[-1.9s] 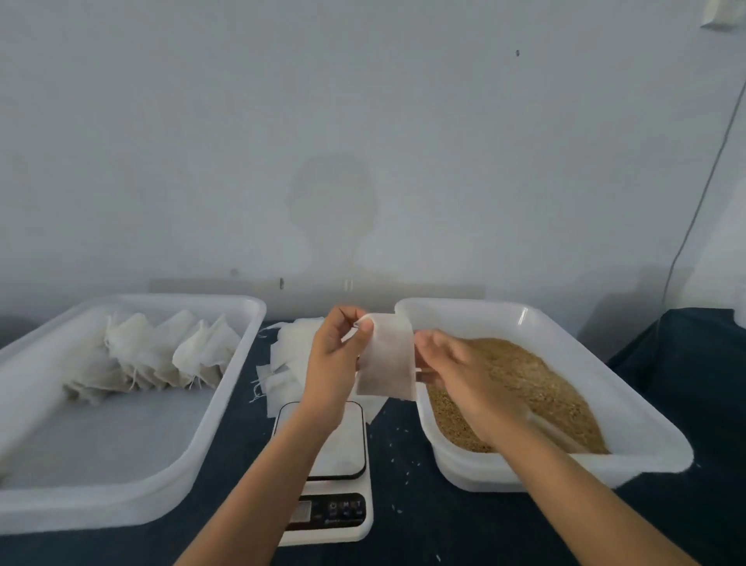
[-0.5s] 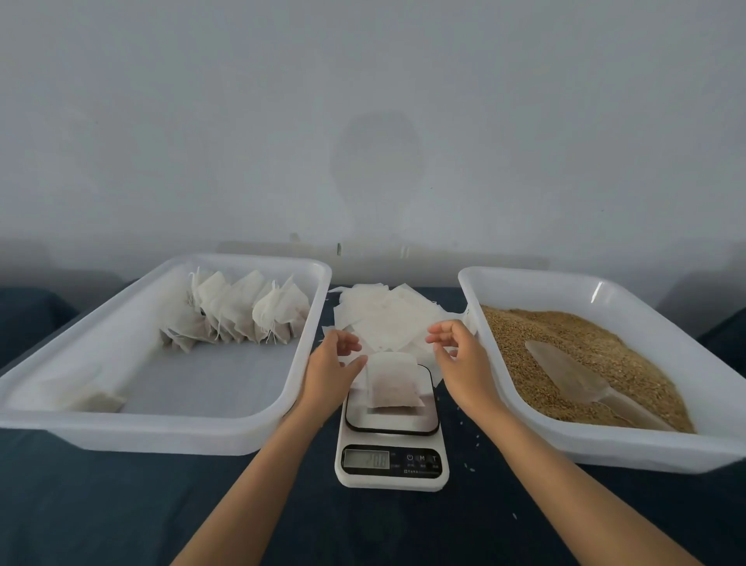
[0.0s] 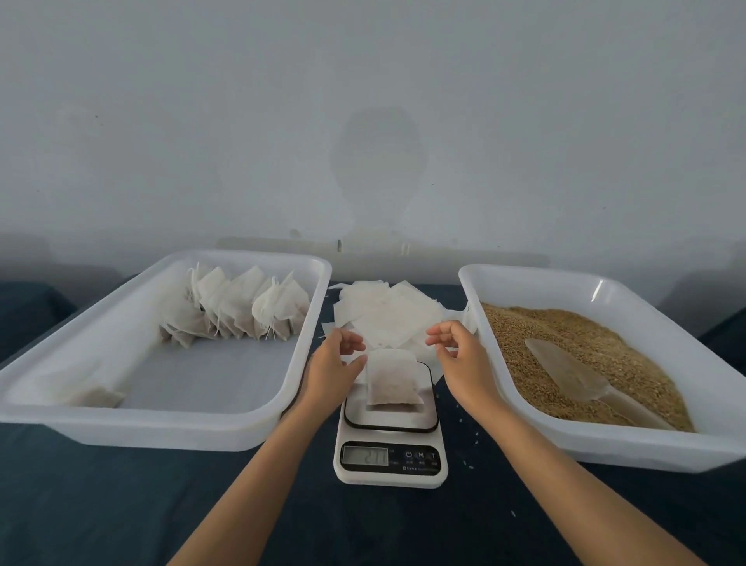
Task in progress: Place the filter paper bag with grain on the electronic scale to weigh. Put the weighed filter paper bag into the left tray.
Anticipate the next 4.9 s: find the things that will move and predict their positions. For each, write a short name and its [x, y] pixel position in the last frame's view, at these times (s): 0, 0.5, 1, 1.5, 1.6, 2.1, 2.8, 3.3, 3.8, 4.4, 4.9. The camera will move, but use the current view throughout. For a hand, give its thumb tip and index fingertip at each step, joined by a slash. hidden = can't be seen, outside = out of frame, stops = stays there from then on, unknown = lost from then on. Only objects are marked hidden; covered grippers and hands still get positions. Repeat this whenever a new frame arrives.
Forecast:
white filter paper bag: [393, 379] [394, 378] [339, 310] [162, 375] [133, 382] [112, 382] [76, 383] [76, 383] hidden hidden hidden
white filter paper bag: hidden hidden hidden hidden hidden hidden hidden [473, 256] [577, 373] [577, 369] [579, 367]
left hand: [364, 355]/[361, 340] [392, 365]/[372, 345] [348, 295]/[340, 298] [170, 359]/[163, 351] [141, 368]/[134, 353] [137, 327]/[141, 317] [230, 316]/[231, 320] [424, 283]/[418, 264] [577, 352]/[561, 355] [576, 333]/[585, 362] [578, 336]/[592, 361]
right hand: [442, 346]/[428, 334] [399, 356]/[405, 341] [342, 286]/[342, 269] [236, 349]/[226, 349] [232, 358]/[224, 360] [320, 308]/[303, 304] [384, 317]/[385, 328] [495, 240]/[495, 253] [580, 348]/[578, 352] [580, 337]/[559, 357] [585, 335]/[588, 363]

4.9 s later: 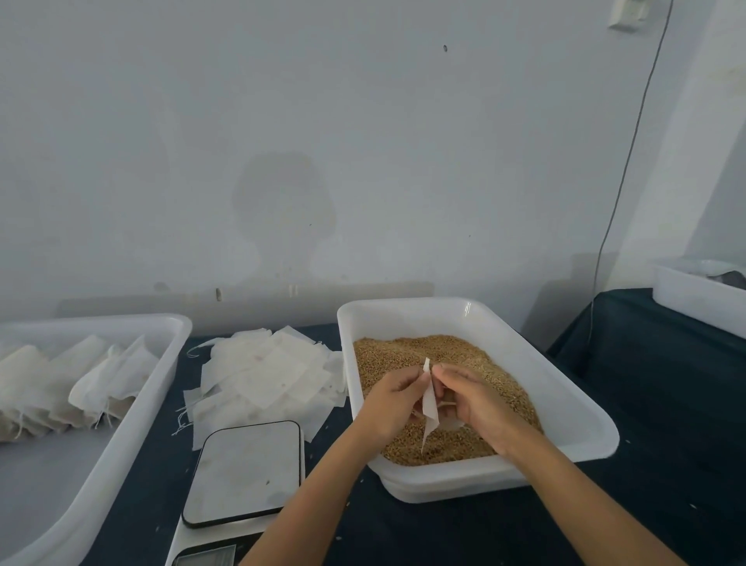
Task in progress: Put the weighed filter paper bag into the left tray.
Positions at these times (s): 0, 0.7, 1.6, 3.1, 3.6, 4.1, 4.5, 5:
white filter paper bag: [429, 404] [430, 405] [406, 379] [412, 407] [409, 411] [408, 402] [404, 358] [373, 363]
clear plastic scoop: [452, 420] [452, 420] [448, 405] [484, 369] [480, 364] [478, 359] [467, 357] [441, 406]
left hand: [427, 371]/[438, 396] [434, 393]/[429, 407] [413, 370]/[407, 375] [426, 393]/[420, 385] [429, 393]/[424, 387] [414, 376]/[412, 376] [395, 330]/[393, 337] [359, 328]/[356, 337]
right hand: [430, 370]/[436, 398] [429, 383]/[420, 400] [460, 417]/[472, 411] [515, 358]/[507, 355] [510, 335]/[493, 335] [522, 345]/[505, 342] [503, 375]/[495, 353] [422, 365]/[416, 355]

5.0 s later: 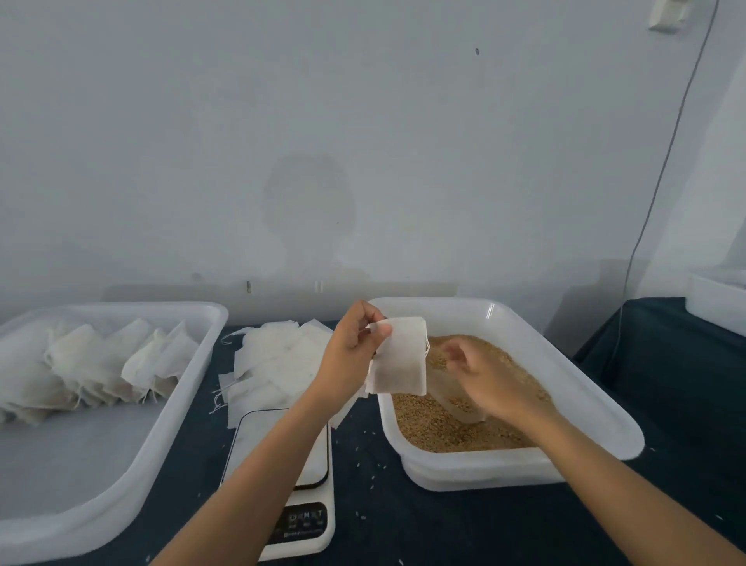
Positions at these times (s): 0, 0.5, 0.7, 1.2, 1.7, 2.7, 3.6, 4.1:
white filter paper bag: [397, 356] [315, 395] [291, 415] [277, 429] [277, 429] [276, 446] [87, 393] outside
left hand: [385, 322]/[383, 330] [296, 379]/[286, 372] [273, 411]/[258, 423] [241, 406]/[231, 392] [233, 409]/[228, 398] [281, 416]/[280, 394] [109, 357]/[109, 343] outside
right hand: [444, 361]/[438, 351] [316, 377]/[321, 379] [291, 395]/[301, 404] [300, 395]/[299, 380] [316, 390]/[308, 376] [287, 407]/[283, 396] [139, 362]/[129, 348] outside

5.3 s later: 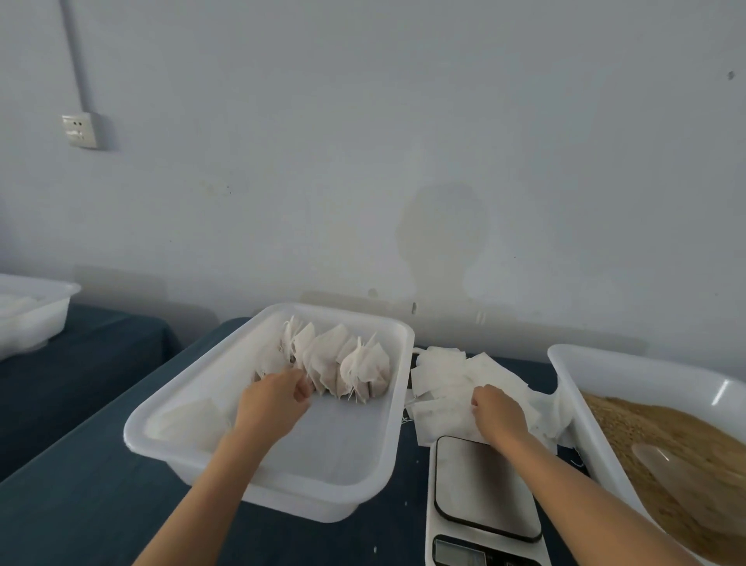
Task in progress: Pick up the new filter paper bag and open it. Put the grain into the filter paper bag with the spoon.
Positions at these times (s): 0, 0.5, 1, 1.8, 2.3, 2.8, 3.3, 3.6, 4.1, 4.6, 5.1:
white filter paper bag: hidden [551, 373] [675, 468] [679, 493] [715, 520] [729, 533] [711, 514] [685, 512] [662, 430] [653, 426] [658, 481]
clear plastic scoop: [697, 490] [697, 490] [697, 490] [697, 490] [697, 490] [697, 490] [697, 490] [719, 505] [732, 519] outside outside
left hand: [303, 391]/[306, 389] [488, 372]/[488, 381] [669, 420]/[670, 442] [678, 445]/[678, 437] [703, 459]/[719, 466] outside [728, 482]/[712, 478] [698, 460]/[693, 453] [673, 438]/[677, 425] [634, 432]/[671, 424] [685, 457]/[684, 458]
right hand: [486, 405]/[476, 404] [546, 355]/[570, 368] [657, 442]/[675, 451] [691, 460]/[708, 474] [719, 471]/[731, 484] [733, 477]/[733, 488] [732, 473]/[732, 482] outside outside outside outside

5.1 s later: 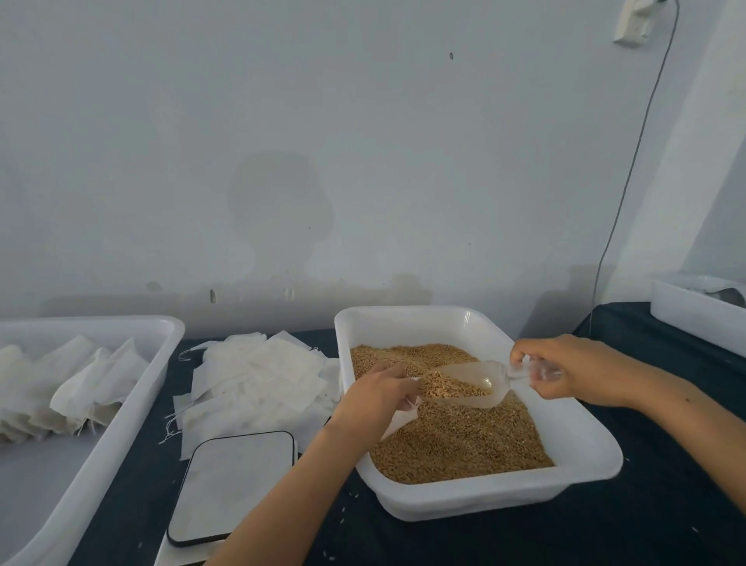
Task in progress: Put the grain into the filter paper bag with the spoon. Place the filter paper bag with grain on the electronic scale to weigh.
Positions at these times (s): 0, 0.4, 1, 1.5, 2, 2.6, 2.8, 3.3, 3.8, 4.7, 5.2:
white filter paper bag: [401, 418] [399, 419] [400, 417] [397, 390] [370, 360] [258, 418] [246, 442] [246, 453] [246, 453] [229, 432] outside
clear plastic scoop: [476, 384] [468, 378] [464, 375] [473, 375] [441, 417] [430, 419] stops
left hand: [414, 391]/[416, 391] [413, 395]/[412, 391] [410, 393]/[410, 390] [387, 367]/[388, 371] [356, 327]/[354, 330] [242, 398]/[223, 377] [228, 435]/[214, 443] [198, 428]/[203, 418] [181, 429]/[188, 420] [235, 402]/[219, 374] outside
right hand: [525, 387]/[513, 375] [518, 365]/[498, 354] [518, 360]/[496, 350] [511, 410]/[518, 399] [461, 425]/[463, 393] [259, 404]/[258, 407] [251, 425]/[258, 450] [269, 414]/[264, 402] [294, 415]/[285, 401] [237, 397]/[233, 388] [49, 427]/[50, 395]

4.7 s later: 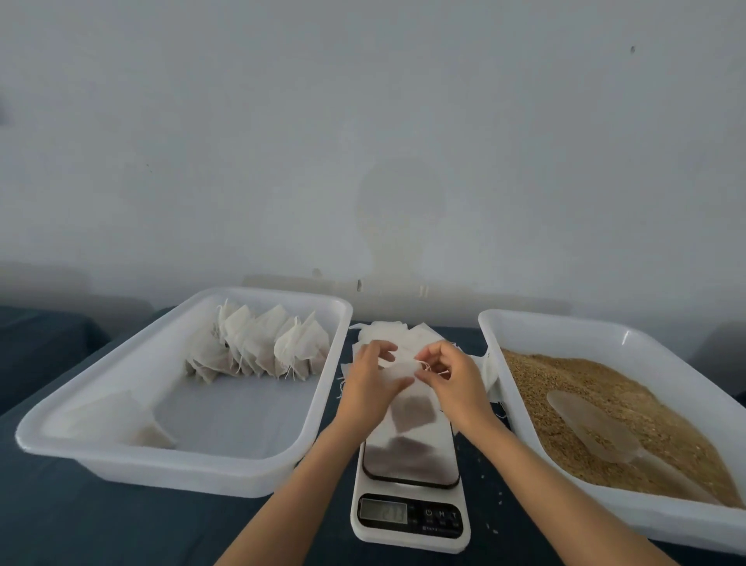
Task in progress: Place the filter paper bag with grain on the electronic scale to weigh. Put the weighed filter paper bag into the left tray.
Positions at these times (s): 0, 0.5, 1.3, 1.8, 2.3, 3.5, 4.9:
white filter paper bag: [409, 397] [269, 374] [158, 436] [125, 425] [125, 425] hidden hidden
white filter paper bag: hidden hidden hidden hidden [436, 332] [545, 367] [555, 413]
left hand: [410, 374]/[397, 348] [267, 345]/[260, 349] [168, 380]/[163, 375] [252, 353]/[249, 354] [257, 362]/[254, 363] [545, 337]/[552, 359] [568, 397]/[561, 393]
right hand: [413, 369]/[415, 361] [294, 364]/[294, 342] [281, 364]/[262, 364] [421, 360]/[433, 350] [443, 322]/[448, 331] [552, 332]/[536, 361] [626, 457]/[629, 438]

